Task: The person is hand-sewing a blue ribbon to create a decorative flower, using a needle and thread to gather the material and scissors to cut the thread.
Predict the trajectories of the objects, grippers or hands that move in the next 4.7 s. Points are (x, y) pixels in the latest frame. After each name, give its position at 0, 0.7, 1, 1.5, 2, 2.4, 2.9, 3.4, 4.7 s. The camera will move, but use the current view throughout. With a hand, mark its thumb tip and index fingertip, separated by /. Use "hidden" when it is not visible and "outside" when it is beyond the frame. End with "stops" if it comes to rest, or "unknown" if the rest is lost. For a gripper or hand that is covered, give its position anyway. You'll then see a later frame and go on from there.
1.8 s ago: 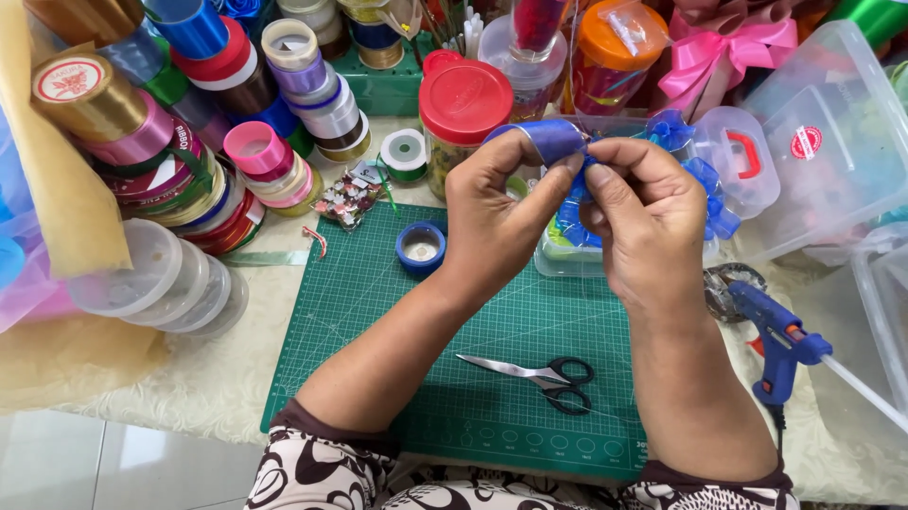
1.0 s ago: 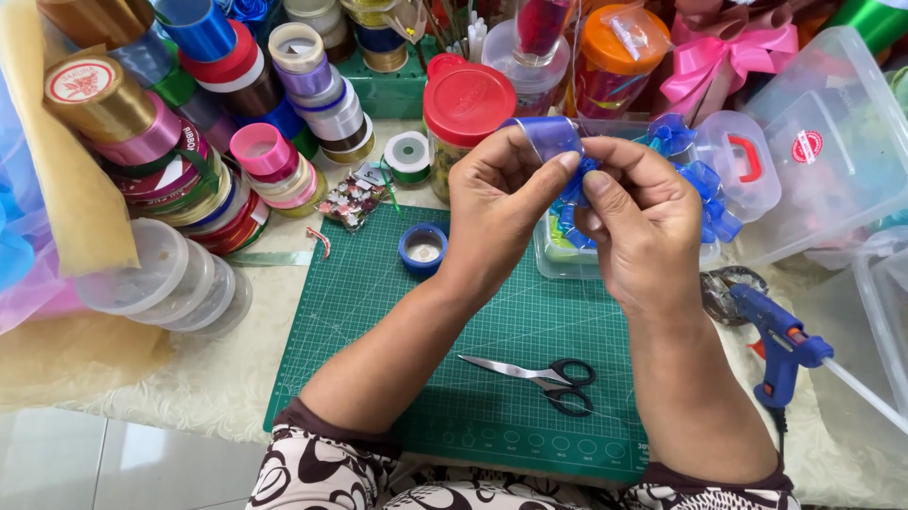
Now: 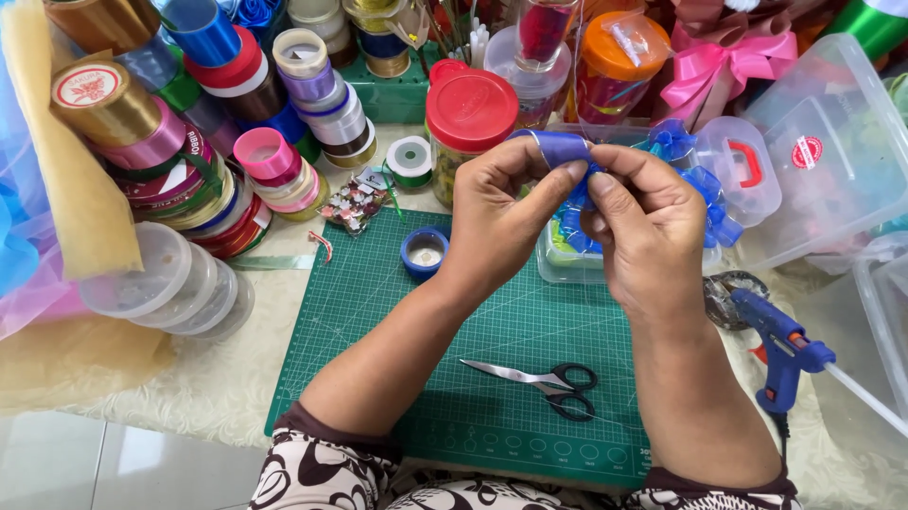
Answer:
sheer blue ribbon flower: (566, 153) (562, 155) (561, 154) (557, 150) (564, 153) (558, 155) (556, 158) (575, 163) (548, 151)
needle with white thread: (590, 146) (588, 150) hidden hidden hidden (584, 152) (581, 161) (599, 155) (571, 159)
left hand: (590, 163)/(587, 153) (571, 161)/(560, 169) (581, 159)/(566, 167) (573, 151)/(574, 137) (580, 160)/(582, 149) (574, 152)/(568, 160) (575, 160)/(571, 154) (584, 171)/(593, 168) (565, 168)/(552, 173)
right hand: (593, 175)/(587, 156) (593, 184)/(590, 170) (591, 178)/(586, 159) (592, 178)/(587, 161) (594, 175)/(590, 155) (588, 181)/(586, 166) (586, 185)/(587, 173) (593, 173)/(620, 155) (578, 178)/(582, 154)

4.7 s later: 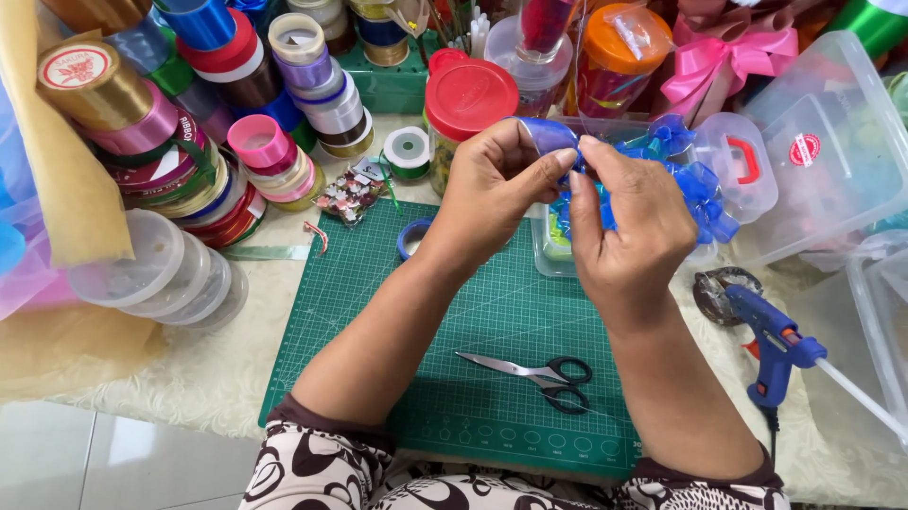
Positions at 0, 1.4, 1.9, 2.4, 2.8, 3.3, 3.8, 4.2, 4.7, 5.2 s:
sheer blue ribbon flower: (555, 140) (555, 139) (530, 129) (528, 133) (531, 143) (460, 113) (344, 75) (311, 66) (364, 75) (460, 105)
needle with white thread: (579, 149) (647, 280) (556, 236) (588, 207) (652, 190) (670, 187) (615, 174) (604, 175) hidden hidden
left hand: (571, 158)/(557, 163) (570, 164)/(561, 160) (537, 137)/(539, 127) (535, 145)/(534, 142) (544, 161)/(545, 151) (475, 127)/(478, 105) (359, 79)/(352, 70) (318, 68)/(316, 48) (374, 80)/(369, 69) (465, 110)/(466, 97)
right hand: (585, 167)/(590, 144) (774, 377)/(746, 366) (528, 277)/(535, 255) (620, 204)/(599, 209) (709, 196)/(693, 201) (858, 237)/(825, 240) (824, 247)/(824, 239) (810, 253)/(816, 256) (668, 246)/(659, 228) (480, 191)/(506, 150)

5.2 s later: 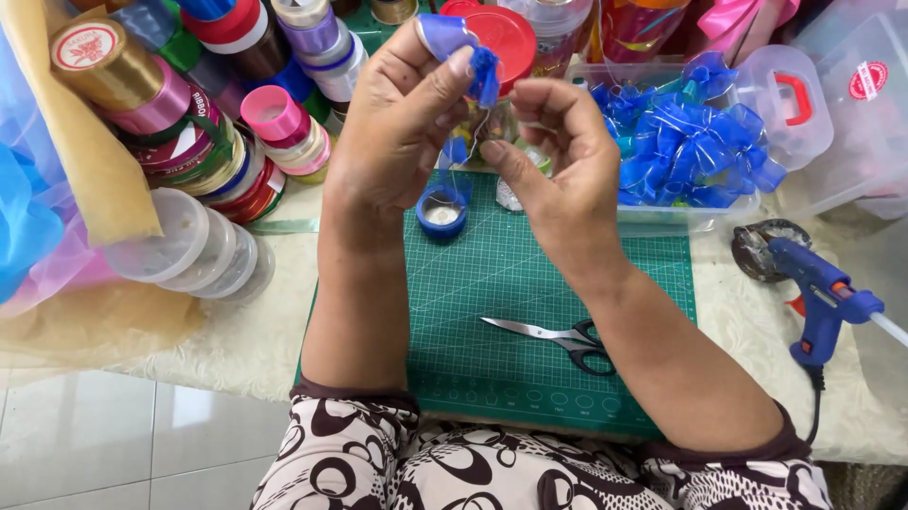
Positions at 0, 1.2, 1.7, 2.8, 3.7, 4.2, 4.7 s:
sheer blue ribbon flower: (463, 52) (333, 30) (265, 24) (253, 24) (400, 125) (416, 143) hidden
needle with white thread: hidden (551, 146) (505, 145) (498, 146) (523, 263) (507, 256) (502, 254)
left hand: (468, 57)/(469, 43) (332, 33)/(336, 17) (259, 26)/(263, 8) (240, 25)/(246, 12) (399, 115)/(373, 131) (375, 114)/(335, 136) unknown
right hand: (489, 146)/(516, 100) (652, 201)/(648, 202) (677, 238)/(673, 240) (674, 245)/(669, 247) (597, 276)/(589, 246) (529, 257)/(524, 257) (526, 254)/(533, 263)

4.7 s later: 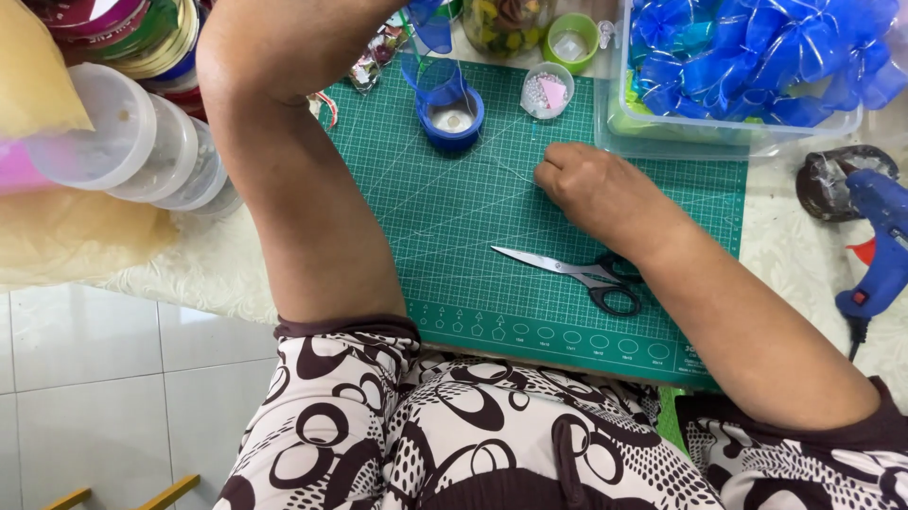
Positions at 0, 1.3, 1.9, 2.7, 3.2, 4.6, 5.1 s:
needle with white thread: (519, 176) (664, 38) (642, 5) outside outside (492, 21) (507, 42)
right hand: (548, 177)/(555, 188) (857, 107)/(854, 112) outside outside outside (493, 35)/(498, 26) (506, 121)/(504, 141)

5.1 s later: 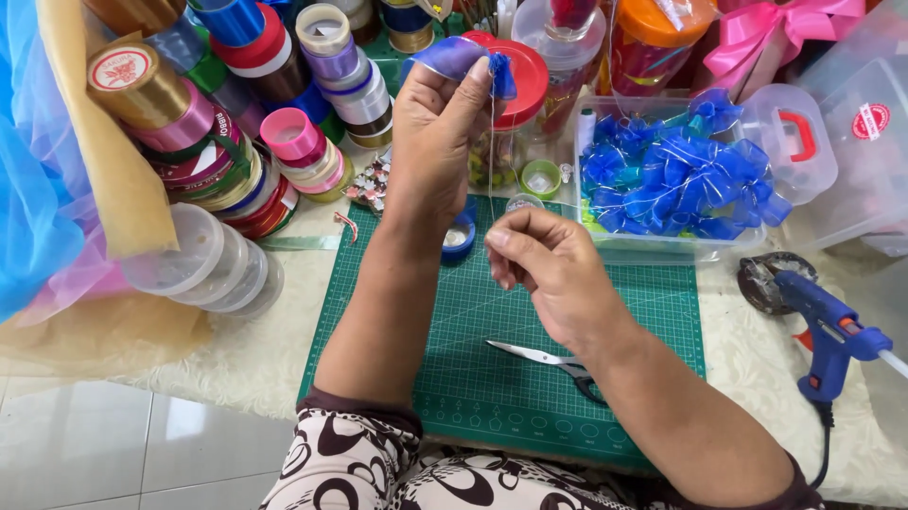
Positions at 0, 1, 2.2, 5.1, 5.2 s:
sheer blue ribbon flower: (471, 64) (479, 69) (494, 85) (410, 66) (429, 75)
needle with white thread: (491, 184) (489, 155) (648, 122) (592, 299) (601, 313)
left hand: (484, 69)/(481, 49) (495, 73)/(493, 51) (518, 102)/(517, 85) (423, 61)/(415, 56) (439, 64)/(431, 63)
right hand: (493, 234)/(493, 248) (505, 167)/(512, 146) (694, 104)/(692, 113) (811, 351)/(830, 359) (726, 318)/(728, 318)

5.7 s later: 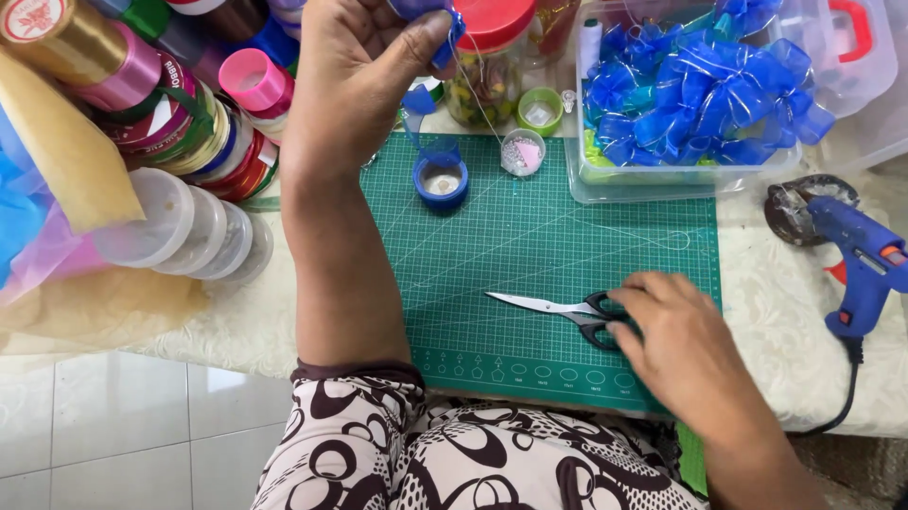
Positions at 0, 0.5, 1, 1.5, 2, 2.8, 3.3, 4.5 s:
sheer blue ribbon flower: (433, 17) (432, 13) (480, 19) (476, 15) outside (585, 41) (588, 49) (508, 154)
black-handled scissors: (579, 312) (581, 315) (597, 212) (597, 267) (577, 292) stops
left hand: (451, 19)/(445, 0) (458, 38)/(447, 22) (511, 59)/(500, 40) (510, 57)/(503, 34) (532, 28)/outside (607, 82)/(583, 82) (611, 85)/(612, 74) (548, 176)/(536, 169)
right hand: (615, 324)/(613, 288) (621, 334)/(617, 308) (619, 275)/(664, 247) (621, 303)/(644, 286) (555, 240)/(547, 210) (626, 104)/(608, 113) (660, 73)/(648, 68) (567, 119)/(576, 129)

